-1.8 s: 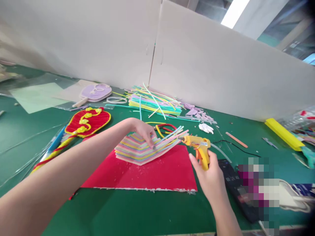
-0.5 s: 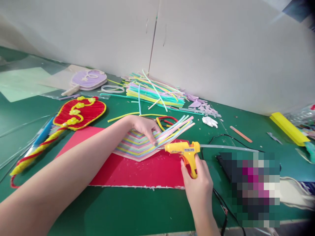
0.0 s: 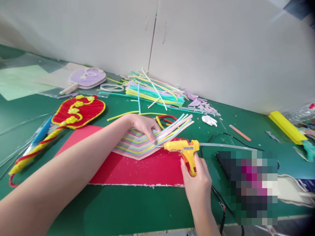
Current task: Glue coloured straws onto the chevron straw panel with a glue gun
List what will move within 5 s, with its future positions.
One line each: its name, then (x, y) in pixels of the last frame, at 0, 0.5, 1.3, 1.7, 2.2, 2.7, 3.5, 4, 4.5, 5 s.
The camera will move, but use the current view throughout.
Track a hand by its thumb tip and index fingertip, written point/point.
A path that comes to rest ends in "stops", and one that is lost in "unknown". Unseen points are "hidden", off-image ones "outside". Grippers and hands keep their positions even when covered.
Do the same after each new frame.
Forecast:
yellow hot glue gun: (185, 149) (185, 149) (185, 149) (185, 148) (189, 148) (191, 148) (188, 148) (197, 148) (200, 148) (200, 148)
right hand: (184, 162)/(190, 150) (184, 162)/(191, 150) (185, 162)/(190, 149) (185, 161)/(190, 150) (187, 160)/(193, 150) (189, 160)/(195, 150) (187, 160)/(192, 150) (192, 158)/(201, 151) (177, 141)/(176, 144) (167, 141)/(167, 146)

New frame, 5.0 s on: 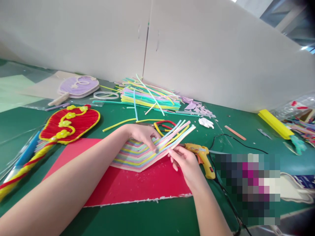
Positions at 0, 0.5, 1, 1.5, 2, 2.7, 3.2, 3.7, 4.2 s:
left hand: (157, 155)/(158, 151) (158, 155)/(155, 149) (159, 154)/(158, 150) (165, 153)/(160, 151) (166, 154)/(163, 151) (161, 151)/(161, 149) stops

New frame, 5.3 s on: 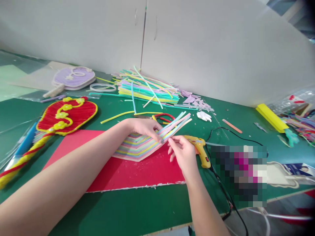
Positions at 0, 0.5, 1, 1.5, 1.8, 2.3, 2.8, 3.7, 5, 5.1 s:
yellow hot glue gun: (199, 146) (199, 146) (197, 143) (205, 141) (196, 151) (197, 149) (188, 148) stops
right hand: (169, 138)/(169, 141) (169, 138)/(170, 139) (200, 145)/(208, 147) (201, 146)/(208, 149) (190, 157)/(201, 153) (187, 156)/(198, 157) (187, 156)/(189, 153) (189, 157)/(189, 155) stops

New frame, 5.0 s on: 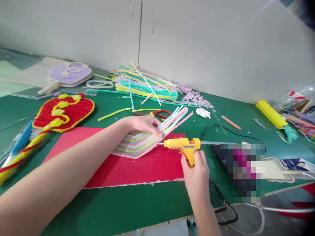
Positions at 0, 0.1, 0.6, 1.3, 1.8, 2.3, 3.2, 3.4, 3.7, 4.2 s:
yellow hot glue gun: (186, 146) (186, 146) (188, 146) (192, 144) (191, 145) (189, 146) (194, 144) (194, 144) (194, 144) (205, 135)
right hand: (186, 155)/(186, 152) (186, 155)/(186, 153) (187, 154)/(187, 152) (190, 153)/(191, 151) (189, 153)/(190, 152) (187, 154)/(188, 152) (190, 152)/(192, 152) (191, 152)/(193, 151) (190, 151)/(192, 152) (198, 141)/(205, 142)

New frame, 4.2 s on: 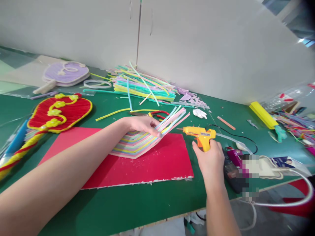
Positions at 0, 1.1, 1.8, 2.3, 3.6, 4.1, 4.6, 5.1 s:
yellow hot glue gun: (202, 136) (192, 130) stops
left hand: (161, 139)/(159, 137) (163, 140)/(161, 139) (163, 140)/(159, 138) (163, 140)/(160, 138) (162, 133)/(159, 131) (155, 146)/(155, 147) stops
right hand: (195, 141)/(202, 142) (171, 133)/(170, 134) (173, 132)/(174, 133) (178, 129)/(179, 131) (173, 128)/(176, 132) (171, 129)/(176, 135) (164, 139)/(163, 138) (164, 140)/(162, 141)

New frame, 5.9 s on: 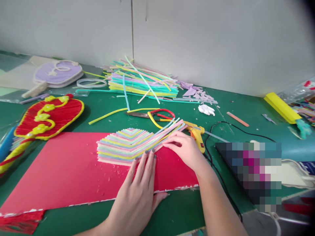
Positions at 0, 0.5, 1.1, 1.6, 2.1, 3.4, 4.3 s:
pastel chevron straw panel: (132, 146) (132, 145) (132, 145) (132, 145) (129, 146) (126, 145) (126, 145)
left hand: (167, 190)/(159, 160) (167, 189)/(158, 161) (168, 190)/(158, 160) (169, 190)/(154, 158) (168, 185)/(154, 157) (164, 173)/(155, 147) (160, 168)/(151, 144)
right hand: (164, 143)/(162, 145) (168, 138)/(162, 136) (165, 134)/(153, 126) (164, 134)/(153, 126) (166, 134)/(152, 127) (179, 128)/(177, 127) (196, 138)/(196, 142)

